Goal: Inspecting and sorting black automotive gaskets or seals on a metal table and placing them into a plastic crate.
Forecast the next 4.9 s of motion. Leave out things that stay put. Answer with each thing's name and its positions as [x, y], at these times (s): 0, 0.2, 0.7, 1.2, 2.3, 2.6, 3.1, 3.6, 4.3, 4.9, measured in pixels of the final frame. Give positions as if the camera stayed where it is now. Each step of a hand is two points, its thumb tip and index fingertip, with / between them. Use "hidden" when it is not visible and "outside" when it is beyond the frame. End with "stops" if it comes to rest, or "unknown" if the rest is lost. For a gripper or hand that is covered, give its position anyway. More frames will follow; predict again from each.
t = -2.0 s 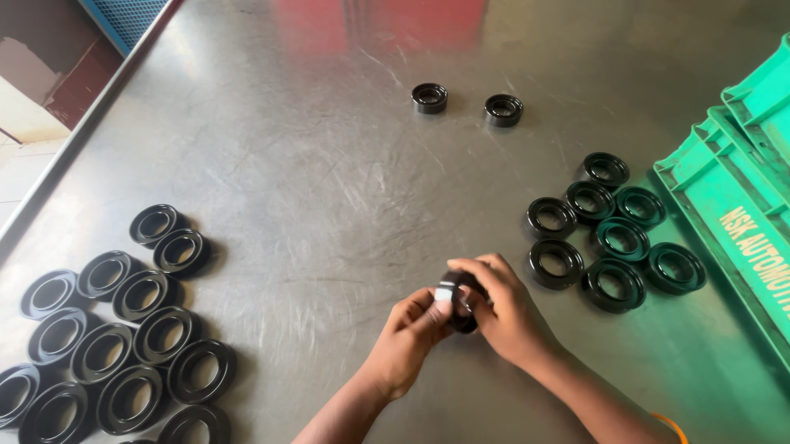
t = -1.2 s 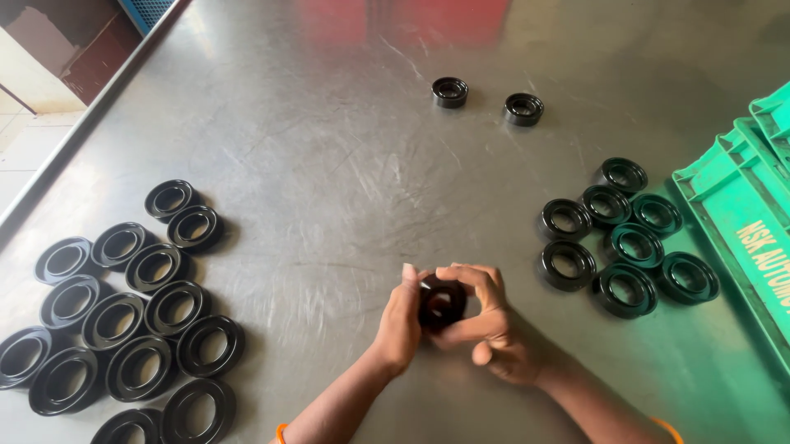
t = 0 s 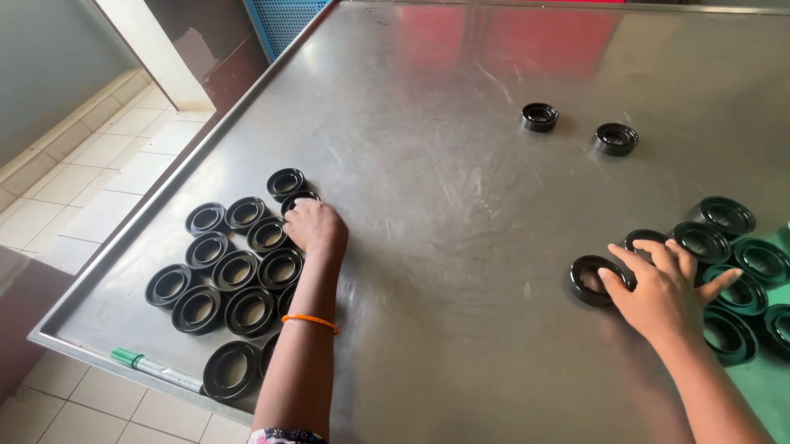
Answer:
black ring seal: [599, 280] [625, 273] [645, 279] stops
black ring seal: [300, 205] [323, 204] [553, 263] [573, 285] [569, 287] [539, 276] [546, 295] [543, 308] [647, 348] [683, 310]
black ring seal: [268, 234] [268, 234] [268, 234] [268, 234] [268, 234] [268, 234] [268, 234] [268, 234] [374, 232] [568, 307]
left hand: [323, 210]/[303, 196] [339, 218]/[331, 212] [547, 293]/[545, 293] [567, 320]/[567, 317] [560, 314]/[563, 316] [493, 263]/[541, 279] [496, 264]/[548, 292] [552, 337]/[540, 255] [380, 251]/[375, 242] [566, 319]/[566, 321]
right hand: [605, 275]/[614, 253] [633, 268]/[630, 247] [581, 286]/[567, 275] [572, 294]/[561, 278] [567, 298]/[561, 269] [540, 305]/[537, 277] [551, 347]/[522, 304] [550, 315]/[556, 274] [655, 295]/[635, 260] [584, 306]/[567, 269]

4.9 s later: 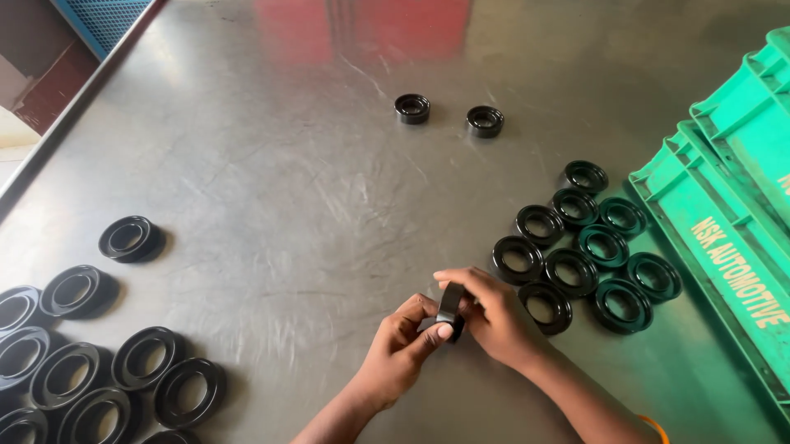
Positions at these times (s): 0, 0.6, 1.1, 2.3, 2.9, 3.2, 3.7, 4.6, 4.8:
black ring seal: [451, 311] [448, 319] [452, 314] [413, 323] [432, 302] [476, 306] [576, 326] stops
black ring seal: [130, 238] [130, 238] [130, 238] [130, 238] [130, 238] [105, 265] [377, 264] [450, 313] [446, 310]
left hand: [449, 328]/[451, 328] [453, 338]/[450, 332] [455, 339]/[455, 330] [370, 288]/[429, 297] [390, 292]/[354, 235] [157, 263]/[104, 249] [380, 278]/[377, 274] [451, 335]/[451, 328] [452, 340]/[450, 328]
right hand: [464, 305]/[440, 275] [462, 303]/[435, 280] [459, 311]/[442, 277] [426, 375]/[397, 318] [448, 291]/[449, 252] [492, 294]/[470, 265] [451, 277]/[442, 260] [456, 309]/[436, 279] [455, 312]/[439, 280]

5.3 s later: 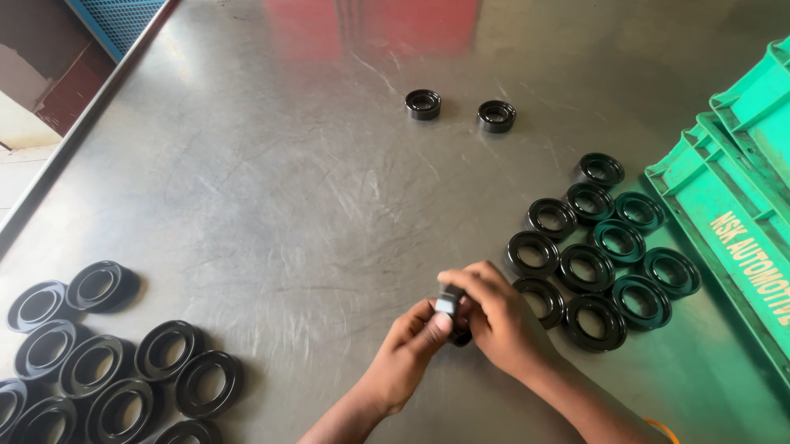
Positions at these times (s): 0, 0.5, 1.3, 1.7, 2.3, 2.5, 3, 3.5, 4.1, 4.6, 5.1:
black ring seal: [532, 254] [532, 254] [532, 254] [532, 254] hidden hidden hidden hidden hidden hidden [552, 253]
black ring seal: [536, 302] [536, 302] hidden hidden hidden hidden hidden hidden hidden hidden [551, 243]
black ring seal: [594, 322] [594, 322] [601, 333] [707, 335] [728, 283] [723, 271] [723, 271] outside hidden hidden hidden
black ring seal: [452, 313] [383, 320] [609, 321] [641, 309] [724, 251] [691, 250] [652, 240] [636, 254] [662, 237] [680, 219] [600, 219]
black ring seal: [620, 241] [620, 241] [620, 241] [620, 241] [620, 241] [620, 241] [620, 241] [620, 241] [620, 241] [622, 246] [599, 269]
black ring seal: [585, 268] [585, 268] [585, 268] [585, 268] [585, 268] [585, 268] [585, 268] [585, 268] [585, 268] [585, 268] [588, 283]
black ring seal: [641, 301] [641, 301] [641, 301] [641, 301] hidden hidden hidden outside hidden hidden hidden
black ring seal: [670, 271] [670, 271] [670, 271] [670, 271] hidden hidden hidden outside hidden hidden hidden
left hand: [446, 312]/[462, 313] [348, 281]/[412, 270] [543, 348]/[531, 301] [554, 347]/[564, 319] [560, 292]/[571, 274] [549, 290]/[572, 261] [541, 288]/[565, 257] [536, 297]/[561, 265] [545, 297]/[548, 253] [559, 276]/[547, 237] [553, 264]/[532, 227]
right hand: [463, 304]/[443, 274] [432, 343]/[411, 324] [584, 370]/[590, 345] [665, 372]/[674, 348] [669, 313]/[694, 300] [662, 294]/[688, 281] [647, 298]/[656, 242] outside outside [643, 279]/[640, 249] [568, 298]/[593, 275]

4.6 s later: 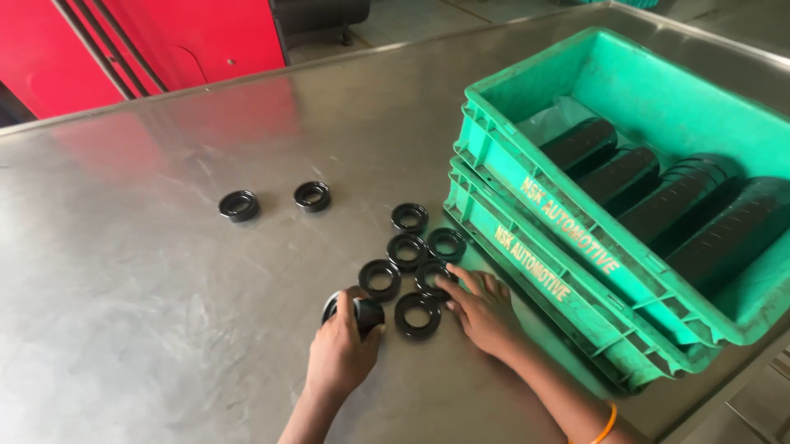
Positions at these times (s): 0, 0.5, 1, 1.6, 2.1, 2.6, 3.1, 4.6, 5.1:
black ring seal: hidden [368, 311] [365, 314] [417, 256] hidden hidden hidden hidden hidden
black ring seal: hidden [350, 312] [348, 315] [405, 246] hidden hidden hidden hidden hidden
black ring seal: [351, 313] [334, 314] [334, 315] [388, 239] [686, 102] hidden hidden hidden hidden
black ring seal: [410, 218] [410, 218] [410, 218] [410, 218] [410, 218] [410, 218] hidden [554, 109] hidden
black ring seal: [406, 252] [406, 252] [406, 252] [406, 252] [406, 252] [406, 252] [406, 252] [464, 342] [748, 133]
black ring seal: [446, 244] [446, 244] [446, 244] [446, 244] [446, 244] [446, 244] [446, 244] hidden [779, 158]
black ring seal: [379, 280] [379, 280] [381, 285] [510, 344] [685, 156] hidden hidden hidden hidden
black ring seal: [434, 279] [423, 305] [392, 268] [555, 349] [710, 157] hidden hidden hidden hidden
black ring seal: [417, 316] [414, 324] [385, 278] [530, 344] [700, 155] hidden hidden hidden hidden
left hand: [381, 330]/[360, 297] [370, 323]/[342, 294] [364, 319]/[331, 296] [422, 252]/[391, 216] [681, 123]/[696, 67] [689, 136]/[676, 137] [652, 141]/[674, 111] [576, 112]/[564, 101] [677, 131]/[677, 110]
right hand: [452, 305]/[442, 281] [396, 347]/[410, 318] [373, 296]/[384, 280] [543, 381]/[529, 350] [685, 165]/[720, 164] [673, 161]/[680, 141] [689, 139]/[695, 143] [490, 363]/[477, 353] [781, 171]/[779, 146]

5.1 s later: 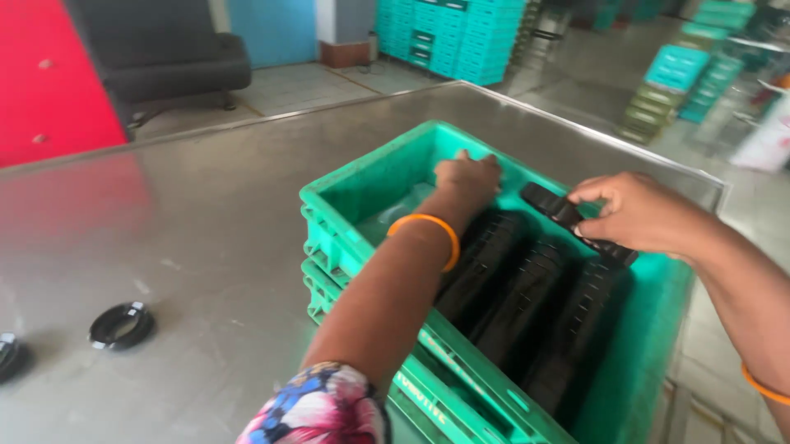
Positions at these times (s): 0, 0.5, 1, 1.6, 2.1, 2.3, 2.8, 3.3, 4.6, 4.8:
black ring seal: [543, 200] [510, 200] hidden hidden hidden hidden hidden hidden hidden hidden
black ring seal: [573, 217] [527, 208] hidden hidden hidden hidden hidden hidden hidden hidden
left hand: [497, 189]/[494, 168] [479, 203]/[491, 178] outside unknown
right hand: [576, 231]/[571, 205] [532, 220]/[525, 201] [469, 341]/[463, 328] outside unknown

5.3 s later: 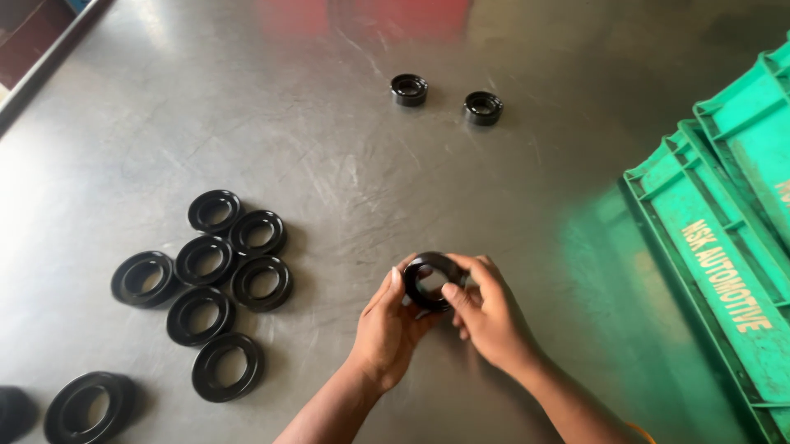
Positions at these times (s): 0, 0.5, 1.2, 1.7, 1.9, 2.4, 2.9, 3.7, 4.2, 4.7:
black ring seal: [258, 233] [258, 233] [258, 233] [258, 233] [258, 233] [258, 233] [258, 233] [258, 233] [258, 233] [272, 258]
black ring seal: [262, 282] [262, 282] [266, 271] [456, 287] [463, 301] [459, 295] [456, 299] [408, 297] [452, 314] [510, 253]
black ring seal: [432, 281] [426, 313] [532, 260] [590, 264] stops
left hand: [395, 271]/[426, 264] [383, 276]/[439, 277] [314, 276]/[273, 288] [456, 311]/[451, 284] [464, 324]/[465, 316] [467, 325]/[463, 316] [467, 330]/[462, 316] [351, 264]/[427, 261] [454, 342]/[448, 269] [291, 279]/[290, 260]
right hand: [444, 290]/[438, 267] [450, 356]/[417, 309] [537, 263]/[523, 244] [448, 282]/[431, 279] [463, 285]/[450, 264] [456, 299]/[445, 273] [457, 296]/[446, 262] [435, 324]/[430, 295] [438, 311]/[444, 278] [521, 241]/[523, 236]

